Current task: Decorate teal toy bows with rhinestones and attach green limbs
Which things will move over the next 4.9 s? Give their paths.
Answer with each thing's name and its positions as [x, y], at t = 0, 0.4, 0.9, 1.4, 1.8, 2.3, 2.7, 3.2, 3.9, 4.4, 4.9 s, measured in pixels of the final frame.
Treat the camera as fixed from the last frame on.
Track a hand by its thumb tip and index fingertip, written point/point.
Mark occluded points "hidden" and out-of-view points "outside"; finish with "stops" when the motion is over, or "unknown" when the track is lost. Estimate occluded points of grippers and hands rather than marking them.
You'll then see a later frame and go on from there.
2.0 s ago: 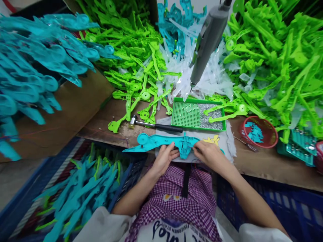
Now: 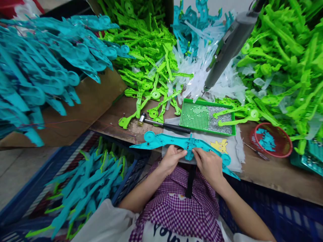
left hand: [190, 151]/[188, 143] [189, 150]/[187, 141] [185, 153]/[183, 158] [186, 145]/[185, 148] [172, 140]/[173, 141] [172, 142]/[172, 143] [174, 142]/[174, 143] [187, 158]/[185, 158] [170, 140]/[170, 140] stops

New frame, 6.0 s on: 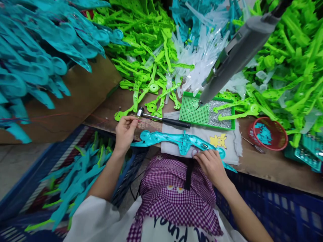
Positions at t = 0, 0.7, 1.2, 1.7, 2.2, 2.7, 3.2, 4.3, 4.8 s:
left hand: [137, 120]/[134, 119] [134, 118]/[132, 119] [127, 124]/[122, 122] [119, 126]/[115, 125] [117, 121]/[114, 118] [129, 123]/[128, 122] [125, 121]/[127, 120] [124, 100]/[124, 96] [119, 119]/[121, 115]
right hand: [197, 157]/[196, 156] [189, 162]/[189, 163] [193, 134]/[193, 137] [215, 174]/[211, 164] [197, 143]/[198, 136] [208, 148]/[208, 139] [210, 143]/[210, 139] [189, 113]/[188, 113] [168, 130]/[167, 132]

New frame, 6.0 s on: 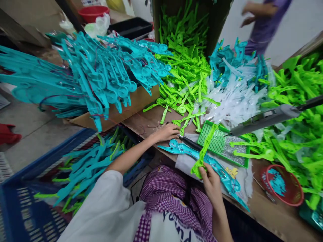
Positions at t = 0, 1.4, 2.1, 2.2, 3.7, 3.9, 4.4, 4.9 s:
green plastic bow limb: [203, 151] [179, 137] [168, 133] [167, 133] [172, 138] stops
small black-handled hammer: [186, 140] [178, 117] stops
left hand: [178, 137]/[180, 135] [163, 134]/[162, 134] [161, 160]/[162, 156] [160, 148]/[159, 145] [166, 155]/[167, 156] [166, 155]/[167, 156] [165, 157]/[164, 150] [176, 155]/[176, 160]
right hand: [199, 168]/[197, 162] [185, 142]/[184, 144] [174, 138]/[174, 140] [172, 139]/[174, 141] [177, 144]/[179, 148] [177, 144]/[179, 148] [182, 142]/[179, 137] [189, 158]/[188, 159]

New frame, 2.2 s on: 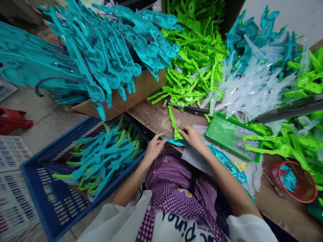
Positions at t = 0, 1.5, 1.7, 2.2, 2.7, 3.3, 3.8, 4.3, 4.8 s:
teal toy bow half: [215, 153] [219, 159] [219, 159] [223, 159] [225, 160] [219, 162] stops
green plastic bow limb: [174, 124] [179, 130] [178, 129] [181, 132] [180, 130] [178, 122] [178, 135] stops
left hand: [166, 140]/[165, 136] [173, 147]/[174, 148] [173, 147]/[174, 148] [172, 150]/[170, 142] [184, 148]/[184, 153] [189, 139]/[188, 140] [176, 119]/[179, 118] [176, 124]/[178, 121] [175, 124]/[178, 120]
right hand: [179, 130]/[181, 133] [184, 136]/[186, 140] [185, 136]/[185, 140] [192, 135]/[188, 130] [198, 151]/[196, 152] [187, 139]/[187, 140] [179, 119]/[179, 121] [178, 123]/[178, 124] [179, 122]/[181, 124]

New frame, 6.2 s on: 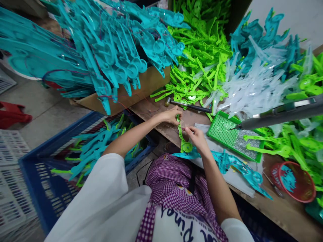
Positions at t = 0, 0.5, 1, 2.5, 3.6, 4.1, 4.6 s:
left hand: [177, 124]/[180, 120] [177, 124]/[180, 120] [178, 125]/[180, 121] [182, 137]/[182, 133] [181, 137]/[184, 141] [180, 139]/[186, 145] [177, 141]/[188, 147]
right hand: [185, 129]/[182, 131] [183, 134]/[184, 138] [183, 137]/[185, 138] [184, 135]/[186, 137] [193, 152]/[187, 145] stops

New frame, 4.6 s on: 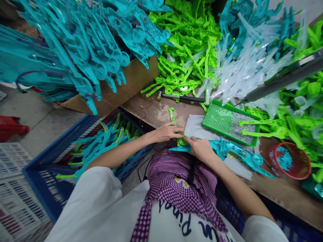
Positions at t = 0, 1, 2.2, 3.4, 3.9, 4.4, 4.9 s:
left hand: [172, 135]/[183, 139] [174, 136]/[183, 139] [177, 137]/[183, 139] [180, 137]/[193, 142] [181, 138]/[192, 142] [178, 137]/[194, 140] [178, 137]/[193, 140]
right hand: [191, 144]/[184, 138] [188, 146]/[188, 147] [193, 139]/[194, 140] [200, 140]/[197, 142] stops

